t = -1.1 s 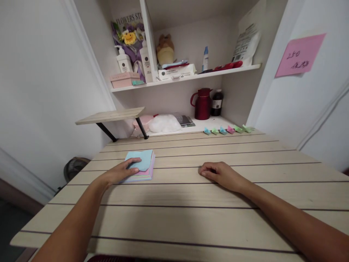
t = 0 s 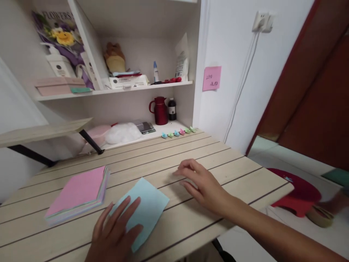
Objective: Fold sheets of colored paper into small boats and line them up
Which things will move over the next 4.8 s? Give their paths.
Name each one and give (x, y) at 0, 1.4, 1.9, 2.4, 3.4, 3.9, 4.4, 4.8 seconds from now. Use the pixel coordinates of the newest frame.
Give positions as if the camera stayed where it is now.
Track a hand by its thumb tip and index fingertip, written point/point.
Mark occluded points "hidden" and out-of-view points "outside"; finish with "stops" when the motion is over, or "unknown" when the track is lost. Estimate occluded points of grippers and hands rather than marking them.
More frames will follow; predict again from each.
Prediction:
light blue paper sheet: (140, 211) (171, 241) (170, 219) (174, 237) (167, 216) (164, 217) (165, 231) (168, 237)
left hand: (126, 231)/(139, 231) outside/(161, 235) unknown
right hand: (185, 182)/(174, 174) (204, 244)/(183, 232) (184, 207)/(199, 216) outside/(184, 237) (186, 215)/(181, 189) (183, 215)/(173, 210) (196, 258)/(172, 223) (195, 257)/(173, 232)

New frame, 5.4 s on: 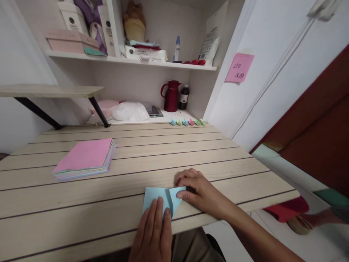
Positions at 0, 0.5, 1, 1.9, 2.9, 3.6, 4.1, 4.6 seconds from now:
light blue paper sheet: (164, 202) (163, 202) (163, 203) (164, 203) (169, 220) (190, 205) (178, 211) (177, 217)
left hand: (166, 229)/(169, 211) (164, 231)/(166, 218) (164, 235)/(174, 210) (171, 238)/(174, 211) unknown
right hand: (176, 196)/(179, 195) (178, 193)/(185, 194) (179, 193)/(185, 193) (196, 184)/(189, 170) (193, 226)/(181, 219) (182, 192)/(178, 189) (161, 200)/(146, 193) (194, 223)/(181, 219)

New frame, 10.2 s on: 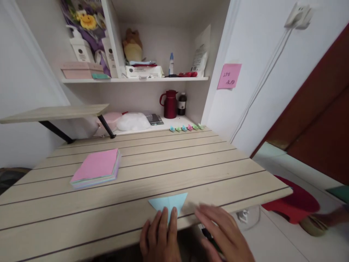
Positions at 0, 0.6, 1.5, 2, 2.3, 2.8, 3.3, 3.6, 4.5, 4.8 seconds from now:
light blue paper sheet: (169, 205) (169, 216) (161, 162) (153, 165) (154, 166) (151, 167) (153, 158) (161, 166) (170, 201) (172, 204)
left hand: (171, 228)/(175, 212) (170, 244)/(176, 228) (155, 160)/(157, 160) (148, 156)/(158, 163) (151, 157)/(158, 159) (150, 156)/(157, 160) (147, 155)/(150, 158) (155, 159)/(155, 164) (151, 195)/(162, 182) (151, 207)/(169, 192)
right hand: (206, 238)/(195, 216) (185, 223)/(174, 211) (163, 147)/(159, 152) (162, 149)/(153, 151) (156, 161)/(152, 150) (154, 169)/(151, 152) (159, 164)/(153, 149) (161, 162)/(158, 155) (186, 198)/(176, 192) (185, 197)/(173, 192)

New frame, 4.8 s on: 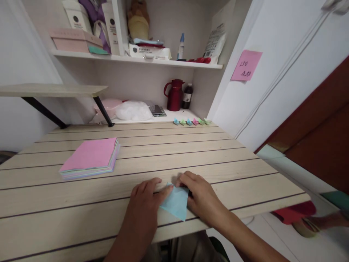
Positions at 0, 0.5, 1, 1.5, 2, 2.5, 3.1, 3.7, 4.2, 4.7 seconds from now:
light blue paper sheet: (175, 202) (178, 207) (178, 210) (177, 220) (177, 218) (177, 217) (174, 218) (174, 219) (176, 216) (172, 221)
left hand: (150, 203)/(172, 188) (159, 202)/(175, 196) (173, 226)/(179, 207) (171, 233)/(171, 209) (168, 230)/(169, 207) (175, 219)/(170, 217) (162, 215)/(159, 213) (160, 224)/(165, 211) (155, 239)/(176, 220) (157, 250)/(168, 234)
right hand: (190, 195)/(177, 189) (195, 213)/(181, 197) (189, 246)/(175, 206) (189, 223)/(178, 206) (185, 224)/(179, 209) (185, 214)/(180, 208) (177, 207)/(182, 208) (178, 204)/(172, 189) (204, 200)/(194, 182) (185, 237)/(171, 218)

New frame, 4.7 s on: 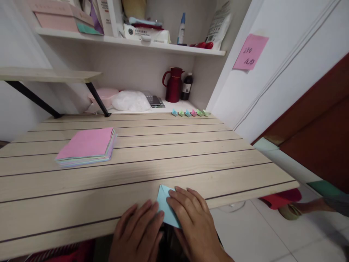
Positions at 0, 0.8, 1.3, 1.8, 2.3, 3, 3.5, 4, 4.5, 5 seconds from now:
light blue paper sheet: (168, 205) (184, 215) (171, 207) (171, 208) (168, 198) (171, 192) (172, 194) (169, 190) (168, 195) (176, 209)
left hand: (153, 231)/(163, 217) (165, 203)/(167, 213) (164, 186)/(164, 194) (167, 227)/(168, 207) (157, 201)/(155, 203) (166, 221)/(175, 207) (170, 224)/(177, 205) (165, 218)/(173, 198) (162, 219)/(172, 201) (161, 216)/(167, 211)
right hand: (180, 219)/(166, 203) (183, 214)/(182, 212) (185, 227)/(173, 202) (182, 215)/(173, 204) (176, 199)/(177, 199) (177, 195)/(169, 177) (198, 195)/(186, 181) (177, 224)/(174, 196) (177, 213)/(171, 194) (178, 207)/(180, 209)

